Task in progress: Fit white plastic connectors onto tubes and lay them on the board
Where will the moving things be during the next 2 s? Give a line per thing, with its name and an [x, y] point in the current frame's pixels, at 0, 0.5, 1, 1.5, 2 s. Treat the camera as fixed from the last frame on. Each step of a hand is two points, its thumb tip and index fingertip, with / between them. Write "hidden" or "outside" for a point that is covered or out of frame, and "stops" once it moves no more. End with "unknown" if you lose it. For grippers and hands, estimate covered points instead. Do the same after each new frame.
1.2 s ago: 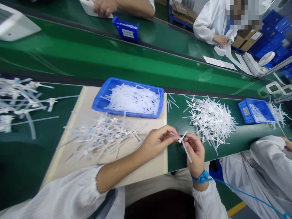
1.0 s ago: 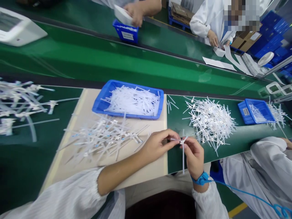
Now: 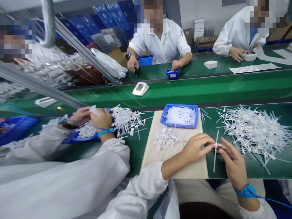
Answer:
white connector with clear tubes: [216, 146] [170, 135] hidden hidden hidden
left hand: [215, 146]/[216, 147] [169, 136]/[171, 135] [179, 154]/[179, 152] [198, 157]/[195, 158] [218, 128]/[218, 124]
right hand: [219, 150]/[220, 139] [220, 149]/[213, 145] [219, 151]/[213, 149] [214, 159]/[208, 151] [231, 145]/[220, 144]

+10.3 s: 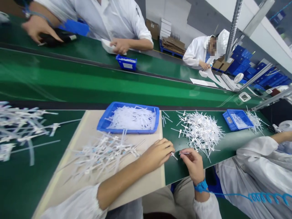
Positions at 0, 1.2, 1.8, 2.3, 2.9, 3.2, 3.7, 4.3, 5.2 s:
short clear tube: [184, 154] [178, 155] [177, 156] [177, 155] [177, 155] [177, 155] [178, 154] hidden hidden
right hand: [181, 154]/[180, 153] [178, 156]/[177, 157] [177, 156]/[177, 160] [177, 155]/[175, 156] [176, 155]/[174, 159] [176, 154]/[173, 161] [177, 157]/[175, 159] [178, 152]/[178, 156] [178, 153]/[179, 148]

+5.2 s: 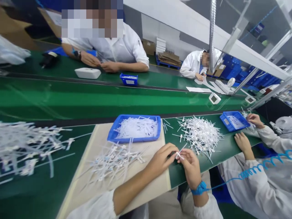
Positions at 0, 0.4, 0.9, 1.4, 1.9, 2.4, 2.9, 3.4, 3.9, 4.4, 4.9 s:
white connector with clear tubes: [178, 155] [178, 156] [178, 157] [178, 157] [179, 156] [180, 157] [179, 156] [179, 157] [181, 156] [145, 154] [130, 155]
left hand: [176, 153]/[179, 155] [178, 157]/[178, 158] [179, 158]/[176, 159] [179, 160]/[175, 161] [177, 156]/[177, 158] [177, 156]/[178, 158] [176, 154]/[176, 157] [178, 157]/[178, 159] [180, 156]/[180, 158] [144, 155]/[143, 155] [129, 155]/[127, 155]
right hand: [181, 156]/[181, 152] [179, 158]/[179, 154] [179, 158]/[177, 155] [180, 157]/[177, 156] [180, 158]/[179, 157] [181, 158]/[181, 155] [180, 159]/[180, 154] [180, 161]/[178, 155] [181, 159]/[180, 152] [185, 158]/[183, 149] [182, 160]/[179, 152]

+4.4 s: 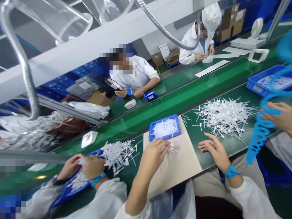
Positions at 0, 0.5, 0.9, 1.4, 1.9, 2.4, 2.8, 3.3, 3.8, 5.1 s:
white connector with clear tubes: [170, 145] [163, 148] [173, 149] hidden hidden hidden hidden hidden hidden hidden
white connector with clear tubes: [201, 125] [201, 125] [201, 125] [201, 125] [200, 128] [200, 132] [200, 135] [200, 139] [198, 142] [197, 142]
short clear tube: hidden hidden hidden hidden hidden hidden [212, 141] [220, 141] [209, 139] [201, 142]
left hand: [169, 146]/[170, 146] [161, 148]/[162, 148] [174, 153]/[175, 149] [180, 157]/[179, 160] [199, 146]/[199, 148] [199, 128]/[203, 125] [197, 135]/[199, 133] [201, 141]/[201, 140] [197, 143]/[199, 143] [198, 142]/[196, 144]
right hand: [205, 142]/[203, 134] [203, 144]/[200, 138] [202, 145]/[200, 140] [201, 145]/[199, 143] [202, 143]/[199, 146] [206, 139]/[203, 142] [205, 143]/[205, 141] [216, 141]/[218, 144] [204, 140]/[206, 140] [199, 142]/[197, 143]

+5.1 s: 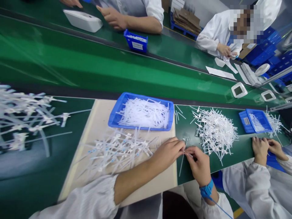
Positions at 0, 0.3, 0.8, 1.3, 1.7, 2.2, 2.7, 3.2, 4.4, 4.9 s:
left hand: [183, 150]/[181, 153] [182, 150]/[180, 153] [182, 150]/[181, 153] [183, 151]/[181, 153] [183, 151]/[180, 154] [182, 150]/[179, 155] [182, 151]/[181, 152] [182, 150]/[180, 154] [181, 149]/[180, 154] [183, 148]/[189, 143]
right hand: [187, 153]/[184, 153] [186, 152]/[183, 152] [189, 153]/[185, 154] [188, 153]/[186, 154] [188, 152]/[188, 149] [187, 152]/[186, 154] [186, 154]/[185, 149] [188, 153]/[184, 156] [186, 151]/[183, 157] [197, 153]/[195, 147]

